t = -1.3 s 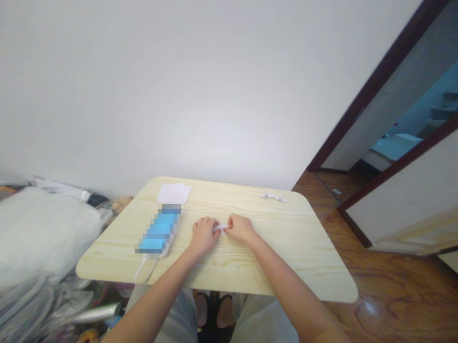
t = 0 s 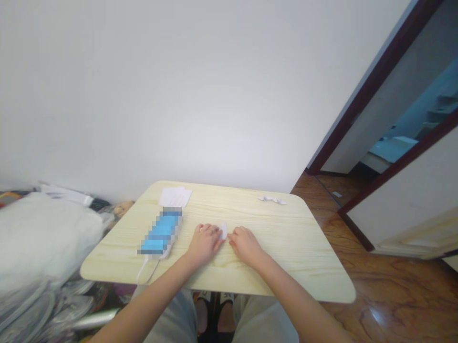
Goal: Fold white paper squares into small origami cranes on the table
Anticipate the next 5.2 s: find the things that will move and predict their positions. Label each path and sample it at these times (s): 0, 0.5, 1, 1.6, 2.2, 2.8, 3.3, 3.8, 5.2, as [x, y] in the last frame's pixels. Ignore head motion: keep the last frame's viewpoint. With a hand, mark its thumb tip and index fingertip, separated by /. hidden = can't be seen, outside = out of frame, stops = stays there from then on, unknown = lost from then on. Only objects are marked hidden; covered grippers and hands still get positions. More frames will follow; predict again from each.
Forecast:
left hand: [222, 240]/[225, 235] [220, 240]/[225, 240] [222, 239]/[227, 237] [222, 236]/[224, 237] [221, 235]/[223, 234] [221, 235]/[224, 234] [220, 239]/[226, 232] [220, 227]/[223, 230] [223, 230]/[224, 231]
right hand: [231, 241]/[230, 241] [229, 238]/[225, 237] [227, 238]/[227, 237] [227, 233]/[228, 236] [228, 234]/[229, 229] [231, 236]/[226, 233] [229, 233]/[226, 231] stops

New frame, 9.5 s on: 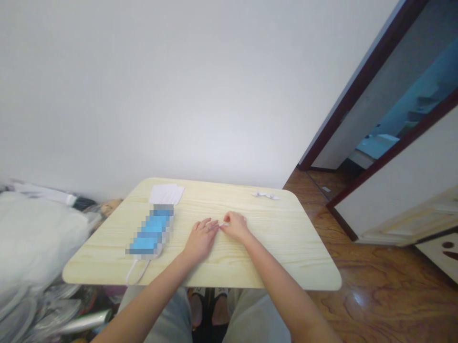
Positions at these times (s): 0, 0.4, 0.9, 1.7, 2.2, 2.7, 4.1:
small folded white paper: [221, 224] [223, 226] [224, 225] [221, 223] [220, 224] [219, 222] [213, 215]
left hand: [216, 234]/[222, 227] [216, 243]/[223, 230] [220, 231]/[223, 227] [220, 230]/[215, 229] [220, 231]/[218, 228] [217, 227]/[215, 227] [214, 220]/[214, 219]
right hand: [222, 226]/[225, 221] [225, 226]/[229, 221] [228, 226]/[228, 221] [225, 225]/[226, 216] [223, 227]/[224, 226] [224, 227]/[224, 228] [222, 228]/[212, 222]

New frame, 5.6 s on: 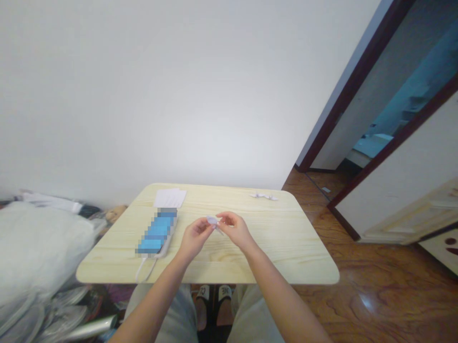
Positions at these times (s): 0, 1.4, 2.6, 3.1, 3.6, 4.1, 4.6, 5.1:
small folded white paper: [214, 222] [219, 230] [219, 228] [218, 227] [218, 237] stops
left hand: [216, 226]/[215, 224] [220, 231]/[216, 229] [218, 229]/[217, 227] [219, 228]/[218, 227] [215, 235]/[218, 235] [216, 240]/[219, 236] [214, 238]/[220, 230] [210, 238]/[222, 229]
right hand: [218, 224]/[217, 217] [219, 232]/[223, 227] [221, 229]/[220, 228] [219, 227]/[220, 228] [222, 235]/[220, 236] [220, 240]/[219, 235] stops

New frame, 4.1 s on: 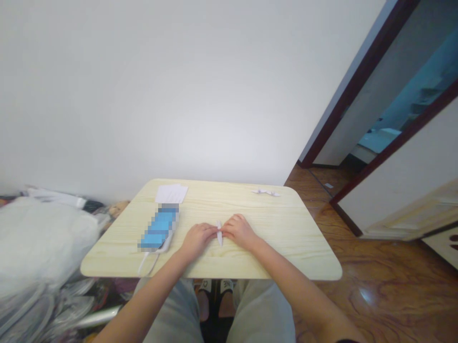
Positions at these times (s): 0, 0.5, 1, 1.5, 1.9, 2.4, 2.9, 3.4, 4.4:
right hand: [222, 236]/[221, 231] [223, 236]/[222, 233] [222, 237]/[221, 233] [222, 234]/[222, 232] [223, 235]/[223, 234] [225, 235]/[223, 234] [224, 229]/[224, 229] [224, 226]/[224, 228] [223, 228]/[227, 223]

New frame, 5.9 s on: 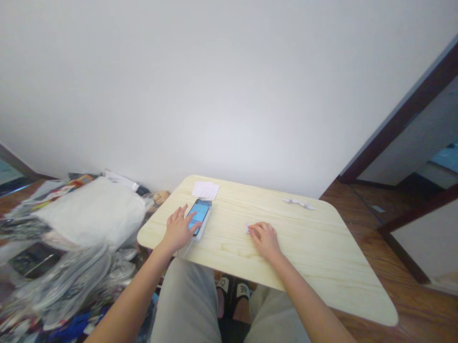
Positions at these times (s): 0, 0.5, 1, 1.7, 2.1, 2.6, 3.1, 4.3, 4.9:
left hand: [198, 223]/[196, 213] [217, 222]/[216, 210] [244, 225]/[245, 223] [247, 224]/[248, 222] [247, 226]/[249, 223] [249, 235]/[250, 237] [248, 227]/[250, 221] [248, 230]/[249, 227] [248, 231]/[249, 225]
right hand: [251, 230]/[249, 229] [248, 232]/[250, 227] [251, 224]/[255, 221] [250, 228]/[252, 224] [252, 228]/[251, 224] [260, 235]/[256, 236] [259, 229]/[263, 225] [255, 233]/[254, 228] [254, 232]/[253, 227]

